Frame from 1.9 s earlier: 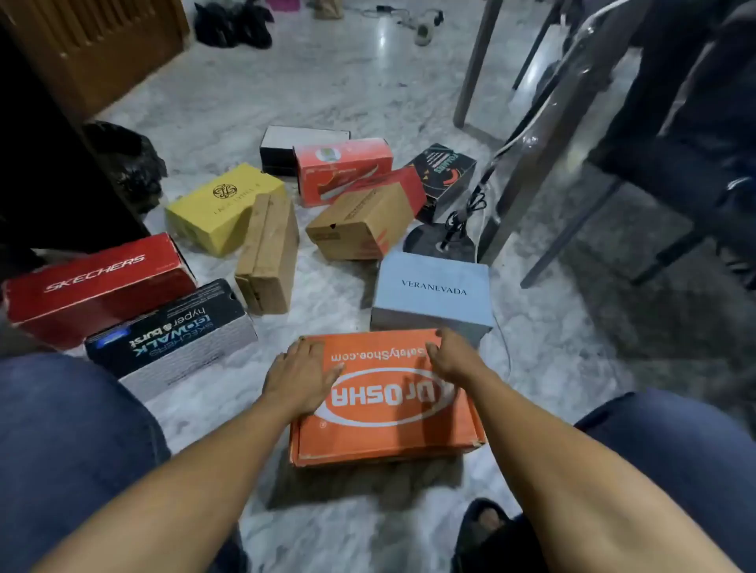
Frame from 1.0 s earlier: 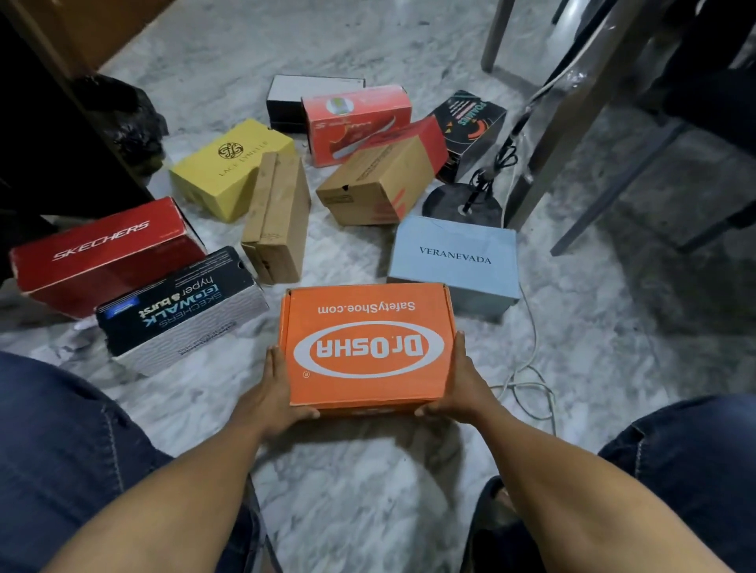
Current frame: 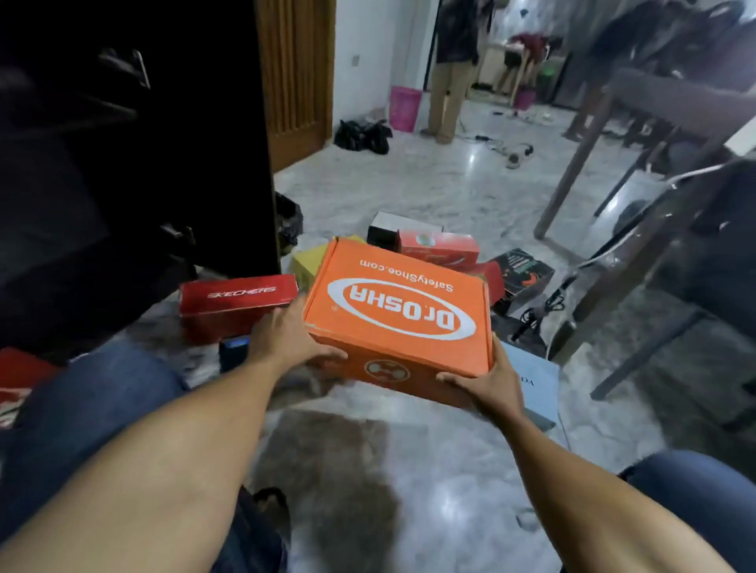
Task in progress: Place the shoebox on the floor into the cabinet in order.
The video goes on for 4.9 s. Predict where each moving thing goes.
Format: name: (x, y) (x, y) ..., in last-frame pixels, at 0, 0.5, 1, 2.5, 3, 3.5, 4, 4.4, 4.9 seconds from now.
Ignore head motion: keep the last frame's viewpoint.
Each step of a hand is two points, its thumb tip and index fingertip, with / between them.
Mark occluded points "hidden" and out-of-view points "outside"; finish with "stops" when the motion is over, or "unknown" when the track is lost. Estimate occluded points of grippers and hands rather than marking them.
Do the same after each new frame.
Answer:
orange Dr. Osha shoebox: (399, 319) (267, 198) (139, 201) outside outside outside outside outside outside
left hand: (353, 355)/(314, 300) (219, 255)/(152, 210) (88, 264)/outside outside outside outside outside outside (11, 315)/outside
right hand: (436, 377)/(480, 329) (334, 246)/(386, 185) (211, 223)/(247, 158) (57, 264)/(82, 240) (74, 296)/(94, 271) (57, 292)/(75, 264) (37, 294)/(52, 258) (39, 304)/(38, 262) (120, 318)/(120, 274)

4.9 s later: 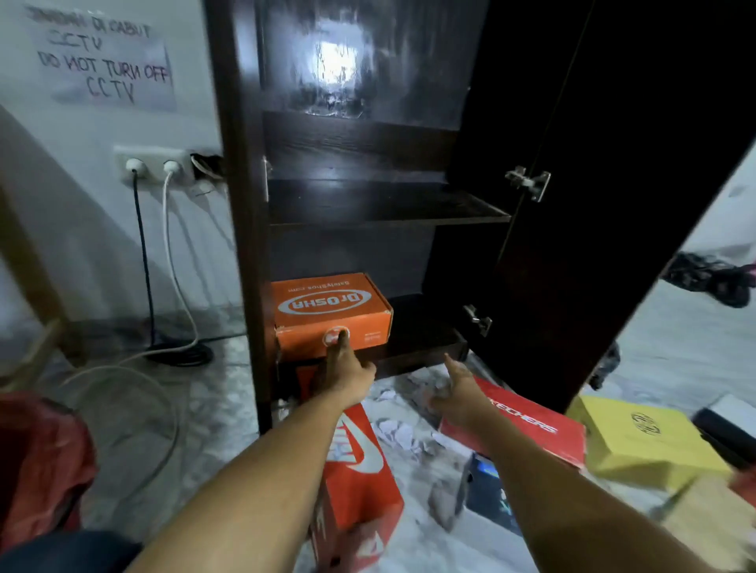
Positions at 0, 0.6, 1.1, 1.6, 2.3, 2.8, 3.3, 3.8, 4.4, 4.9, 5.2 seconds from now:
red Nike shoebox: (353, 479) (345, 472) (370, 446) (375, 462) (396, 499) (406, 512) (408, 443) (388, 300) (358, 299) (346, 288) (343, 283)
left hand: (369, 359)/(342, 328) (339, 498)/(346, 470) (359, 499)/(361, 478) (373, 525)/(352, 503) (361, 534)/(314, 472) (356, 571)/(315, 503) (371, 506)/(323, 440) (372, 336)/(319, 313) (346, 314)/(299, 307) (316, 328)/(289, 302) (317, 320)/(293, 296)
right hand: (426, 399)/(441, 356) (391, 553)/(389, 508) (414, 500)/(430, 484) (430, 512)/(443, 530) outside/(472, 538) outside/(475, 550) (454, 520)/(494, 450) (443, 328)/(453, 311) (402, 311)/(425, 301) (383, 313)/(398, 282) (378, 305)/(400, 275)

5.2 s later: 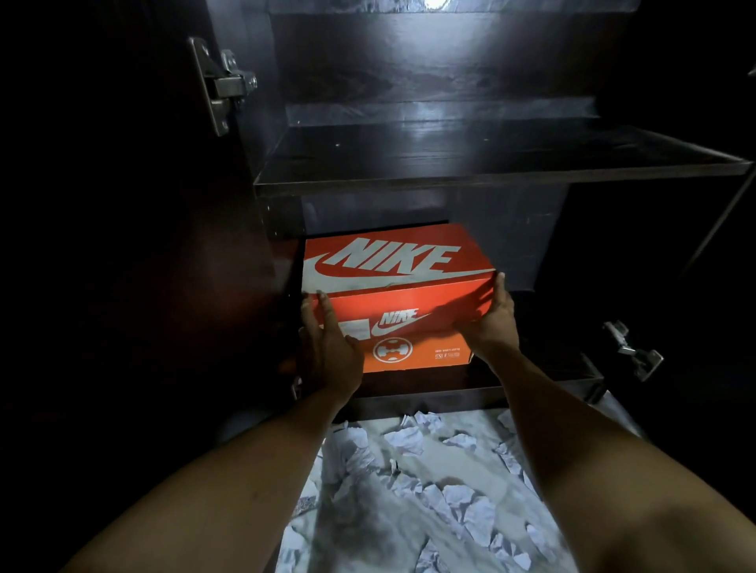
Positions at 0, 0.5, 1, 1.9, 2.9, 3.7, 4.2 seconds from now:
red Nike shoebox: (398, 278) (393, 266) (372, 301) stops
left hand: (354, 331)/(323, 293) (356, 317)/(315, 275) (411, 338)/(371, 291) unknown
right hand: (450, 317)/(494, 271) (438, 309)/(466, 265) (467, 349)/(498, 294) unknown

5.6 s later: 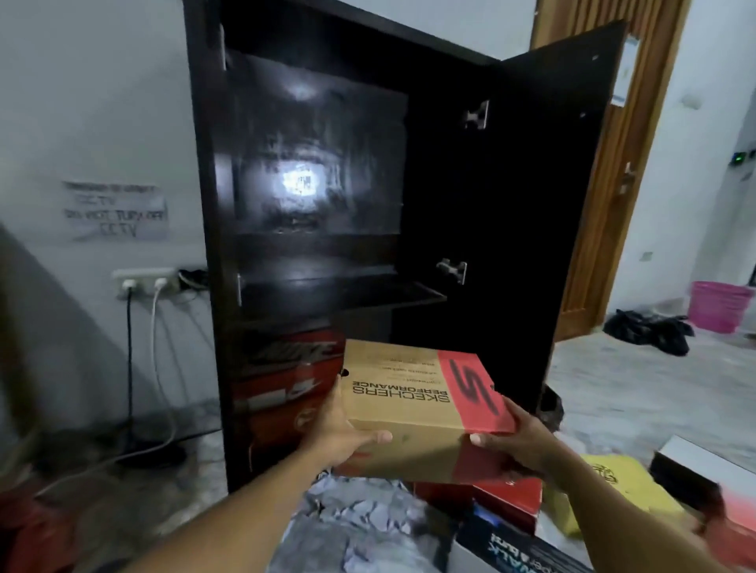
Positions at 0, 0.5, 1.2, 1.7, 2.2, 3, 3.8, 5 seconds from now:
tan and red Skechers Performance shoebox: (419, 408) (329, 359) (302, 344) stops
left hand: (396, 441)/(357, 378) (310, 388)/(272, 366) (298, 373)/(271, 357) (295, 372)/(268, 353) (390, 388)/(372, 360) (572, 485)/(534, 414) outside outside
right hand: (475, 446)/(486, 399) (369, 377)/(380, 355) (330, 362)/(344, 342) (325, 370)/(339, 341) (430, 373)/(445, 346) outside outside outside

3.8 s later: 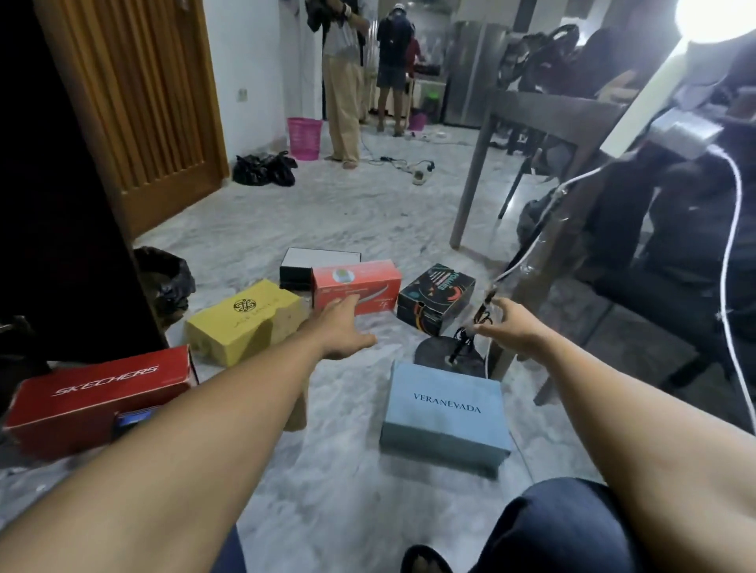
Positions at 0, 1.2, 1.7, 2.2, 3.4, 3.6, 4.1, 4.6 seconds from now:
plain brown cardboard shoebox: (297, 408) (297, 408) (292, 356) (333, 378) (306, 294) (208, 254) outside outside
left hand: (381, 337)/(360, 294) (409, 436)/(394, 406) (302, 376)/(272, 378) (303, 426)/(310, 399) (274, 324)/(214, 287) (134, 298)/(27, 240) outside outside
right hand: (478, 326)/(494, 302) (468, 447)/(504, 406) (397, 405)/(422, 363) (380, 399)/(402, 359) (336, 316)/(373, 262) (250, 287)/(289, 211) outside outside

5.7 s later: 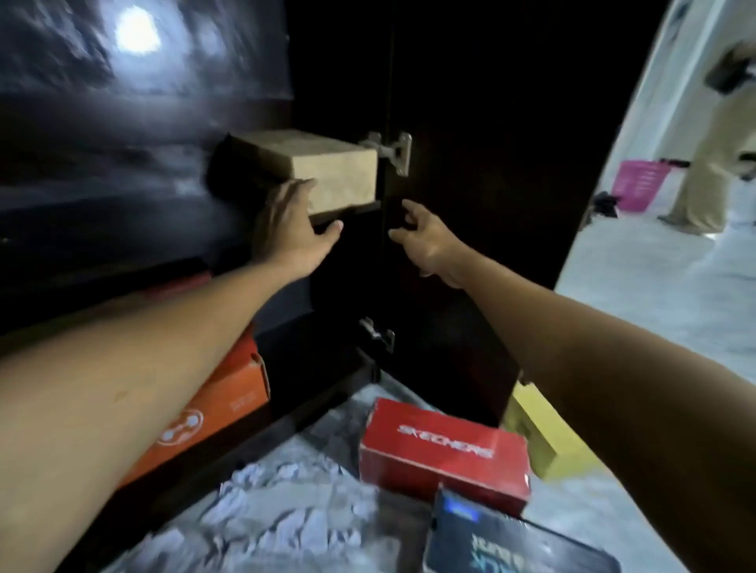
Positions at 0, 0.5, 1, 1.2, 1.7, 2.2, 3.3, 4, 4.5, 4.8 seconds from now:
red Skechers shoebox: (444, 454) (446, 451) (441, 453) (433, 455) (414, 360) (388, 143) (307, 108) (322, 129) (322, 129) hidden
black Skechers GoWalk shoebox: (514, 543) (514, 543) (514, 543) (514, 543) (514, 543) (514, 543) (514, 543) (514, 543) outside outside
left hand: (338, 223)/(311, 188) (398, 414)/(376, 401) (401, 448)/(381, 421) (398, 453)/(377, 432) (341, 369)/(326, 312) (297, 143)/(244, 97) (321, 131)/(304, 122) (449, 291)/(426, 257) outside/(441, 518) outside/(444, 535)
right hand: (392, 229)/(405, 200) (505, 439)/(517, 432) (490, 472)/(516, 447) (480, 461)/(500, 450) (481, 377)/(514, 345) (454, 133)/(544, 106) (336, 164)/(358, 123) (526, 293)/(535, 265) outside/(631, 558) outside/(614, 565)

